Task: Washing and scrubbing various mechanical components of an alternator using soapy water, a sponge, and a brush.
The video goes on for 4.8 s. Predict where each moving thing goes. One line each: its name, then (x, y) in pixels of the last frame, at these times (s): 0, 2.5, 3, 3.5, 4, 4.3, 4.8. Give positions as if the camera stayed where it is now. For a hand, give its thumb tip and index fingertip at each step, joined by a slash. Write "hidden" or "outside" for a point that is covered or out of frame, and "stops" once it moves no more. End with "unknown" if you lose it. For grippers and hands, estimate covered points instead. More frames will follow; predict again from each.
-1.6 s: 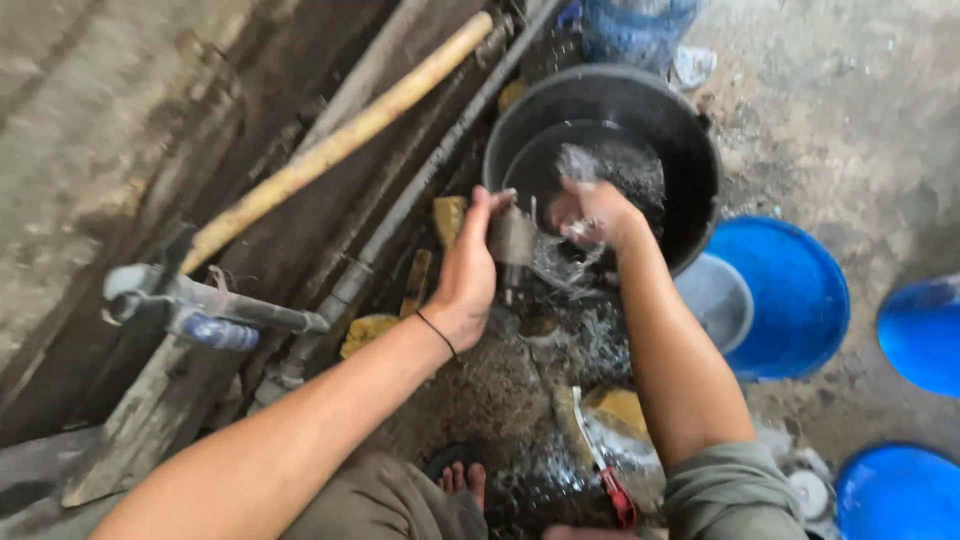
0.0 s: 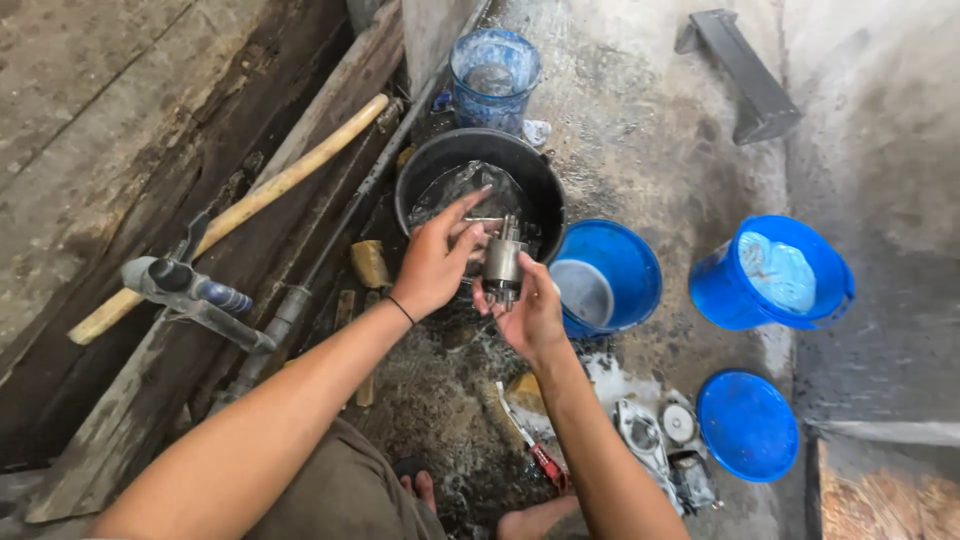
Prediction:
cylindrical metal motor armature: (502, 266) outside outside outside hidden hidden hidden
round metal end cap: (678, 423) (678, 423) (678, 423) (678, 423) (678, 423) (678, 423) (675, 385)
right hand: (525, 250)/(499, 241) outside outside outside (959, 490)/outside (763, 437)/(762, 404) (670, 396)/(687, 384)

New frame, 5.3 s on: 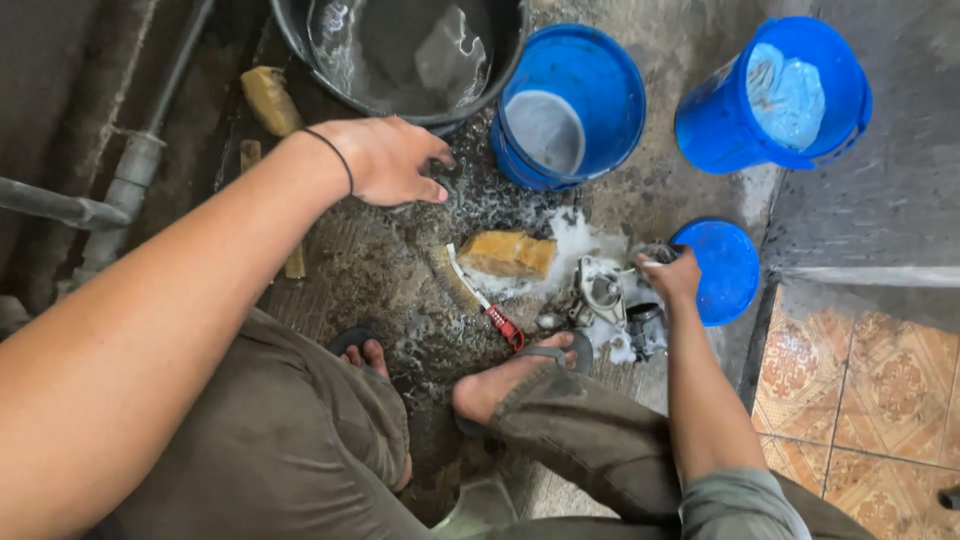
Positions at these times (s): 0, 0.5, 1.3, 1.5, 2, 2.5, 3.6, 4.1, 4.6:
round metal end cap: (654, 256) (571, 188) (436, 122) (401, 120) (397, 85) (436, 42) hidden hidden hidden
soapy yellow sponge: (507, 253) (507, 253) (507, 253) (507, 253) (482, 237) (575, 79) (344, 47) (352, 108) (340, 51)
left hand: (446, 191)/(444, 160) (503, 222)/(525, 124) (437, 190)/(419, 87) (399, 172)/(385, 83) (390, 144)/(361, 55) (451, 32)/(417, 6) (336, 15)/(390, 50) outside/(395, 34) outside/(395, 36)
right hand: (636, 259)/(671, 249) (612, 179)/(564, 141) (488, 215)/(494, 209) (503, 211)/(507, 205) (503, 262)/(503, 213) (579, 106)/(614, 76) (364, 93)/(392, 24) (394, 147)/(396, 92) (378, 99)/(389, 28)

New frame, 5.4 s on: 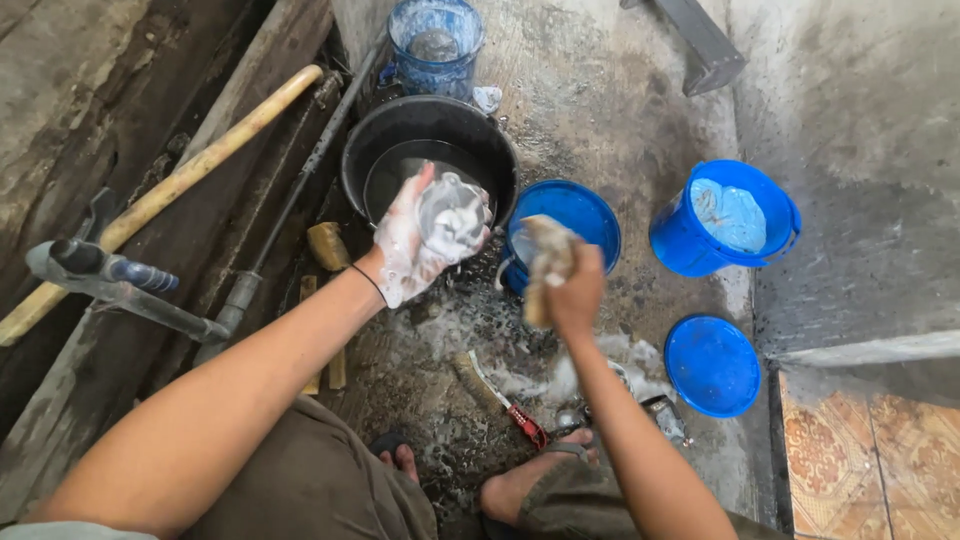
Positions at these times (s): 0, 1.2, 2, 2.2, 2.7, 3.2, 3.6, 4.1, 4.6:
round metal end cap: (453, 219) (447, 192) (437, 193) (444, 201) (472, 226) (462, 197) (456, 231) (469, 232) (466, 240)
red-handled wire brush: (501, 401) (477, 339) (470, 270) (491, 208) (525, 229) (511, 238) (509, 266) (530, 203) (509, 265)
left hand: (427, 159)/(470, 184) (435, 146)/(445, 158) (423, 141)/(441, 141) (434, 157)/(450, 157) (460, 166)/(475, 182) (461, 146)/(467, 151) (456, 178)/(463, 188) (484, 187)/(487, 210) (482, 171)/(488, 186)
right hand: (543, 259)/(556, 237) (503, 372)/(496, 339) (466, 305)/(454, 319) (482, 265)/(469, 283) (504, 282)/(490, 286) (502, 287)/(486, 302) (497, 306)/(481, 331) (512, 275)/(496, 289) (501, 312)/(488, 323)

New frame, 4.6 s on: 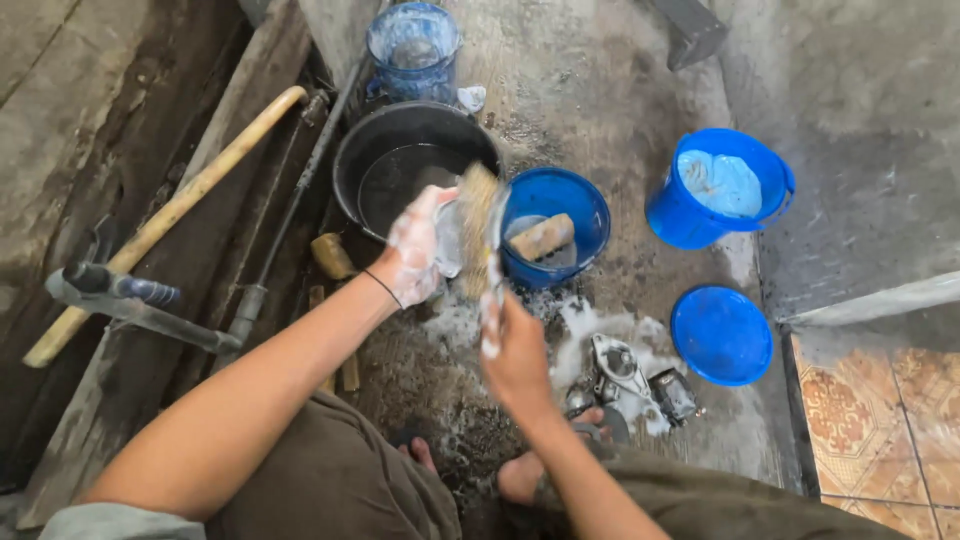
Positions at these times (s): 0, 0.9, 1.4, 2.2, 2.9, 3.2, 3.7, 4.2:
round metal end cap: (450, 237) (456, 221) (418, 209) (466, 310) (487, 354) (493, 362) stops
red-handled wire brush: (485, 252) (497, 176) (544, 251) (549, 241) (532, 363) (516, 360) (519, 360) (510, 346)
left hand: (455, 172)/(466, 186) (452, 177)/(460, 192) (394, 154)/(451, 170) unknown
right hand: (489, 299)/(480, 312) (499, 238)/(492, 262) (542, 295)/(525, 306) (540, 309)/(559, 251) (538, 400)/(542, 368) (526, 397)/(522, 362) (527, 396)/(522, 360) (523, 377)/(520, 347)

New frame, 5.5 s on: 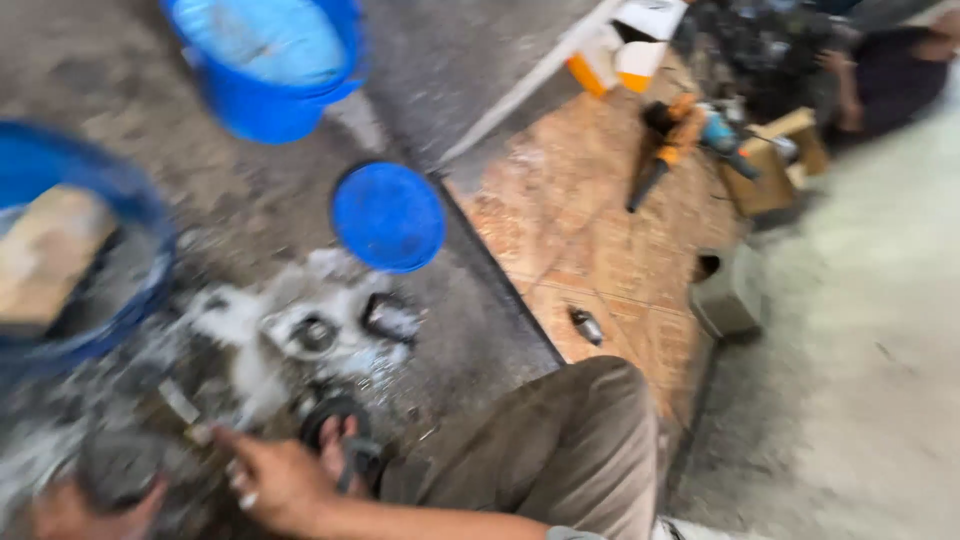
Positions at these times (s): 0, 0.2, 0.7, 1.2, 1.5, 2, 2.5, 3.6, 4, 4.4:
round metal end cap: (175, 432) (172, 437) (190, 412) (184, 416) (187, 413) (198, 406) (196, 405) (213, 403) stops
red-handled wire brush: (187, 417) (215, 410) (206, 385) (174, 374) (199, 384) (177, 369) (176, 350) (206, 385) (176, 376) (163, 374)
right hand: (251, 473)/(223, 429) (268, 465)/(247, 428) (264, 428)/(227, 394) (247, 416)/(203, 380) (260, 425)/(224, 392) (248, 405)/(201, 375) (232, 383)/(201, 352) (265, 427)/(226, 390) (238, 411)/(190, 377) (234, 409)/(187, 379)

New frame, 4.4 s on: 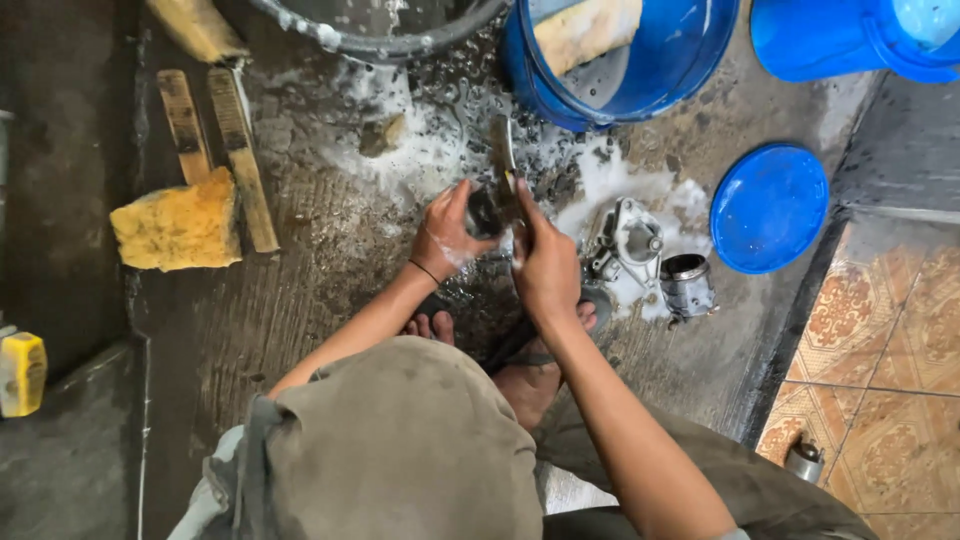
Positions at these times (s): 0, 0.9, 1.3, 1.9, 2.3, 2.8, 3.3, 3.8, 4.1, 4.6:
red-handled wire brush: (506, 170) (557, 224) (522, 199) (533, 239) (519, 238) (557, 223) (556, 229) (552, 229) stops
left hand: (503, 242)/(472, 182) (501, 241)/(472, 183) (499, 226)/(460, 178) (488, 234)/(472, 220) (481, 250)/(482, 226) (487, 244)/(487, 231) (481, 250)/(481, 223) (477, 250)/(476, 215) (480, 252)/(479, 215) (482, 251)/(477, 207)
right hand: (519, 241)/(518, 189) (551, 275)/(565, 233) (524, 250)/(538, 207) (532, 293)/(542, 247) (525, 294)/(533, 250) (550, 268)/(571, 227) (546, 276)/(566, 238) stops

